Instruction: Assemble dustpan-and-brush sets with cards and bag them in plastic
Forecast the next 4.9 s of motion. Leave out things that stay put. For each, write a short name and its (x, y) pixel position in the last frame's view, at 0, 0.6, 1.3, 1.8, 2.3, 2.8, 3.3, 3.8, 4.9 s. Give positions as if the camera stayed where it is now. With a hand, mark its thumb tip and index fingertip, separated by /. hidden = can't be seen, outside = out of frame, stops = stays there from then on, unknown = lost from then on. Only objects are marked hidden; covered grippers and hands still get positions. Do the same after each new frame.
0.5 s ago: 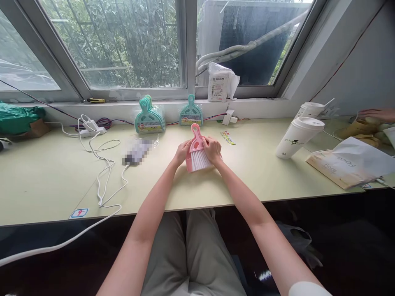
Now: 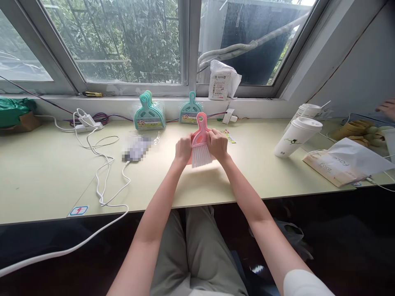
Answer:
pink dustpan: (200, 145) (186, 152) (184, 153) (208, 156) (207, 157) (206, 155) (203, 154) (194, 151) hidden
pink hand brush: (201, 144) (215, 152) (219, 151) (209, 154) (208, 154) (207, 152) (204, 152) (195, 150) hidden
yellow printed label card: (228, 137) (228, 137) (228, 137) (228, 137) (228, 137) (228, 137) (228, 137) (228, 137) (202, 149)
left hand: (192, 140)/(194, 138) (175, 142)/(171, 146) (171, 144)/(170, 146) (193, 151)/(196, 152) (190, 152)/(193, 153) (187, 151)/(190, 153) (190, 152)/(193, 153) (194, 143)/(192, 135) unknown
right hand: (207, 133)/(206, 139) (216, 143)/(217, 145) (214, 147)/(215, 148) (201, 150)/(201, 150) (200, 151)/(200, 152) (199, 151)/(199, 152) (202, 150)/(200, 153) (196, 139)/(196, 138) (202, 147)/(200, 146)

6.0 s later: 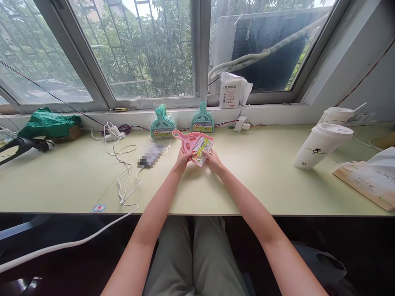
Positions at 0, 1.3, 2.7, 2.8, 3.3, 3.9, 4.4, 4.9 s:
pink dustpan: (195, 146) (205, 147) (200, 151) (201, 151) (200, 151) (200, 152) (200, 152) (200, 143)
pink hand brush: (194, 145) (204, 146) (199, 150) (201, 151) (200, 151) (200, 151) (200, 151) (199, 141)
yellow printed label card: (203, 151) (211, 149) (206, 153) (207, 153) (207, 152) (208, 152) (204, 155) (205, 146)
clear plastic bag: (159, 150) (178, 149) (167, 143) (169, 144) (166, 144) (170, 148) (180, 143) (180, 133)
left hand: (197, 154)/(192, 144) (177, 150)/(179, 143) (174, 147)/(176, 145) (175, 147)/(178, 146) (172, 146)/(174, 145) (177, 150)/(179, 149) (188, 148)/(189, 146) (179, 142)/(179, 138)
right hand: (201, 150)/(203, 148) (212, 151)/(214, 146) (205, 155)/(206, 150) (205, 155)/(207, 150) (206, 154)/(207, 150) (209, 154)/(209, 150) (205, 155)/(206, 151) (205, 148)/(208, 145)

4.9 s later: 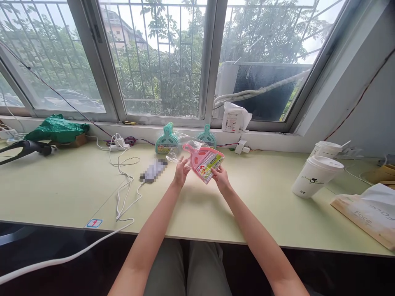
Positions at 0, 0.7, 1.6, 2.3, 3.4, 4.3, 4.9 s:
pink dustpan: (204, 162) (205, 160) (205, 158) (206, 156) (213, 158) (207, 159) (205, 159)
pink hand brush: (204, 160) (204, 158) (204, 157) (205, 155) (211, 156) (206, 156) (205, 157)
clear plastic bag: (187, 151) (202, 155) (204, 157) (206, 157) (214, 158) (208, 159) (206, 160)
left hand: (184, 159)/(184, 155) (198, 165)/(201, 162) (206, 169)/(204, 160) (208, 171)/(206, 162) (214, 174)/(214, 166) (204, 168)/(200, 160) (199, 168)/(196, 158)

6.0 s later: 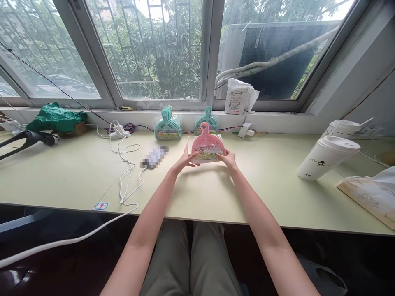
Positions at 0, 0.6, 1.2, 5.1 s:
pink dustpan: (207, 146) (167, 135) (166, 132) (166, 130)
pink hand brush: (207, 144) (166, 133) (166, 130) (165, 128)
yellow printed label card: (209, 155) (168, 141) (167, 140) (166, 138)
clear plastic bag: (208, 148) (167, 136) (167, 134) (166, 132)
right hand: (214, 153)/(218, 150) (175, 140)/(177, 133) (175, 137)/(180, 125) unknown

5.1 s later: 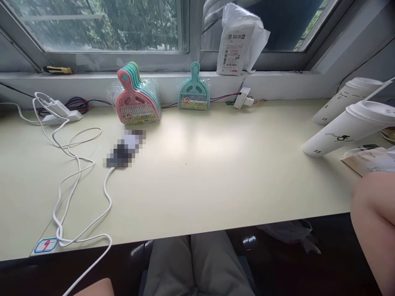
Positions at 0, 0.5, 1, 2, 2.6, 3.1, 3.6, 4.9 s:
teal dustpan: (194, 92) (194, 92) (194, 92) (192, 94) (195, 93) (189, 137) (177, 129) (218, 125)
teal hand brush: (194, 90) (194, 90) (194, 90) (192, 91) (195, 90) (187, 133) (175, 126) (215, 122)
yellow printed label card: (194, 104) (194, 104) (194, 104) (192, 105) (195, 106) (192, 149) (185, 139) (223, 133)
clear plastic bag: (194, 95) (194, 95) (194, 95) (192, 96) (194, 94) (191, 141) (182, 134) (80, 137)

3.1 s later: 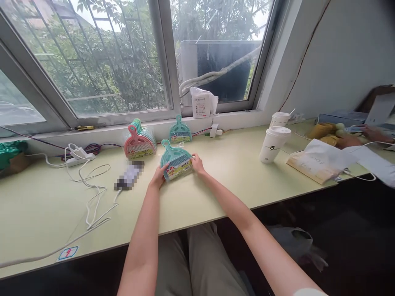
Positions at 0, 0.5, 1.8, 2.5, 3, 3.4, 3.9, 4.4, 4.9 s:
teal dustpan: (177, 161) (168, 157) (194, 151) (171, 162) (183, 167) (185, 167) (172, 167) (173, 170) (183, 172)
teal hand brush: (175, 159) (167, 155) (192, 149) (169, 159) (183, 164) (185, 165) (199, 168) stops
yellow printed label card: (180, 169) (173, 163) (199, 156) (194, 158) (223, 156) stops
clear plastic bag: (177, 163) (169, 158) (109, 166) (111, 176) stops
left hand: (167, 160)/(170, 161) (161, 161)/(164, 159) (135, 166)/(138, 165) (158, 161)/(162, 161) (179, 161)/(181, 160) (178, 160)/(180, 158) (158, 166)/(159, 168) (158, 168)/(158, 170) (173, 170)/(172, 173)
right hand: (191, 158)/(189, 157) (181, 161)/(183, 168) (199, 154)/(201, 152) (197, 155)/(195, 160) (184, 158)/(184, 157) (190, 154)/(189, 159) (202, 156)/(202, 159) (198, 163)/(204, 162) (196, 163)/(199, 162)

